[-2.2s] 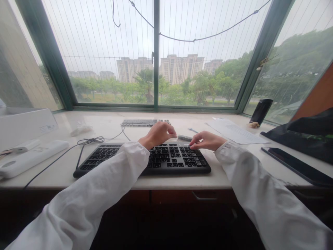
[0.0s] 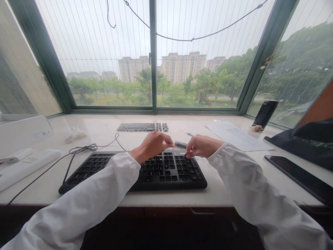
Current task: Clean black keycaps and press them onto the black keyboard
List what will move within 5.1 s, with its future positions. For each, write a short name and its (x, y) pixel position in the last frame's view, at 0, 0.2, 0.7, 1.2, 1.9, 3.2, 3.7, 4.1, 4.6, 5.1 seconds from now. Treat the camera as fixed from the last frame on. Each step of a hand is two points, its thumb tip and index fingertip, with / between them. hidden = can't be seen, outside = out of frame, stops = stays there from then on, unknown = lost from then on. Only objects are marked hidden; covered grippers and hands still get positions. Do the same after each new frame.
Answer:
left hand: (172, 144)/(173, 146) (172, 144)/(173, 146) (170, 141)/(171, 143) (168, 140)/(169, 141) (166, 139)/(167, 139) stops

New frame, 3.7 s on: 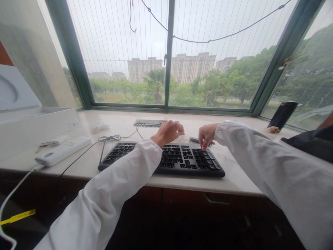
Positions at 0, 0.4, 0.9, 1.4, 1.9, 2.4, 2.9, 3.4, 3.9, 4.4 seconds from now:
left hand: (182, 133)/(183, 133) (183, 132)/(183, 133) (182, 132)/(183, 134) (182, 133)/(183, 134) (180, 131)/(181, 133) (171, 130)/(171, 132) (166, 129)/(167, 130) (173, 126)/(170, 127) (178, 125)/(179, 124) (179, 126)/(179, 124)
right hand: (202, 152)/(202, 148) (203, 153)/(200, 147) (202, 152)/(200, 147) (202, 152)/(202, 148) (202, 151)/(201, 146) (197, 143)/(198, 140) (178, 128)/(178, 126) (178, 127)/(179, 124) (179, 132)/(180, 125) (183, 126)/(184, 128)

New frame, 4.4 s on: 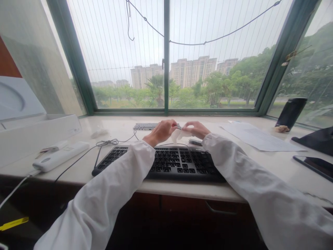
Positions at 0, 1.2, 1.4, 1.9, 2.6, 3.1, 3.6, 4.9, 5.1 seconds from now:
black keycap: (177, 126) (179, 126) (181, 128) (177, 128) (181, 128) (201, 146) (200, 167) stops
white cleaning wipe: (177, 135) (183, 128) (186, 128) (181, 137) stops
left hand: (177, 127)/(177, 126) (179, 130)/(183, 127) (179, 130)/(181, 127) (175, 130)/(177, 127) (182, 132)/(183, 129) (178, 133)/(176, 135) (177, 134)/(175, 137) (196, 171)/(200, 175) (192, 170)/(197, 177)
right hand: (182, 128)/(184, 130) (180, 128)/(187, 124) (184, 128)/(188, 123) (185, 132)/(179, 129) (182, 132)/(181, 129) (202, 149)/(201, 147) (202, 171)/(199, 167) stops

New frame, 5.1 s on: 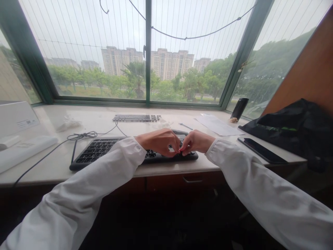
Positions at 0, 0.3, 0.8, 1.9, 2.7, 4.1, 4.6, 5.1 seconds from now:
white cleaning wipe: (159, 126) (159, 126) (159, 126) (159, 126) (159, 126) (147, 131) (147, 131) (152, 128)
left hand: (174, 153)/(178, 158) (173, 154)/(177, 158) (175, 142)/(178, 146) (176, 149)/(180, 151) (177, 136)/(163, 141) (147, 118)/(147, 121) (149, 119)/(149, 121) (161, 117)/(159, 120)
right hand: (182, 155)/(180, 150) (182, 156)/(180, 152) (184, 148)/(183, 148) (188, 155)/(183, 151) (192, 156)/(185, 155) (165, 118)/(165, 117) (162, 120)/(162, 118) (157, 120)/(160, 120)

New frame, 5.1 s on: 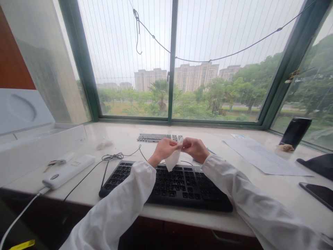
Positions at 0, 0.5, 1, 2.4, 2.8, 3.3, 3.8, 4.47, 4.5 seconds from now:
black keycap: (182, 146) (183, 149) (182, 149) (196, 156) (195, 153) (200, 166) (205, 165) (208, 185) (208, 185)
white cleaning wipe: (173, 158) (174, 160) (173, 160) hidden hidden (161, 161) stops
left hand: (183, 146)/(180, 147) (184, 149)/(182, 152) (184, 148)/(182, 153) (196, 156)/(194, 154) (196, 154)/(194, 153) (203, 165)/(199, 167) (206, 168)/(205, 165) (204, 172)/(205, 172) (204, 172)/(205, 173)
right hand: (178, 149)/(181, 148) (180, 152)/(181, 150) (181, 153)/(182, 149) (198, 162)/(192, 155) (197, 160)/(192, 150) (201, 169)/(200, 167) (206, 165)/(204, 164) (210, 190)/(207, 184) (210, 190)/(207, 184)

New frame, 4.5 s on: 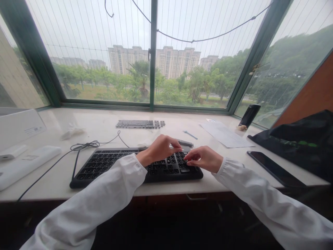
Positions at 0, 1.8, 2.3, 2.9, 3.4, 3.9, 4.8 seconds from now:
black keycap: hidden hidden hidden hidden (162, 125) (164, 127) (168, 134)
white cleaning wipe: (143, 145) (143, 145) (147, 143) (152, 141) (155, 136) (155, 136) (163, 137)
left hand: (183, 151)/(183, 151) (180, 149)/(179, 150) (176, 143)/(176, 145) (151, 133)/(150, 135) (149, 132)/(148, 133) (152, 133)/(151, 134) (166, 132)/(164, 133)
right hand: (186, 165)/(184, 161) (185, 166)/(185, 164) (187, 162)/(184, 161) (178, 129)/(177, 131) (161, 124)/(166, 126) unknown

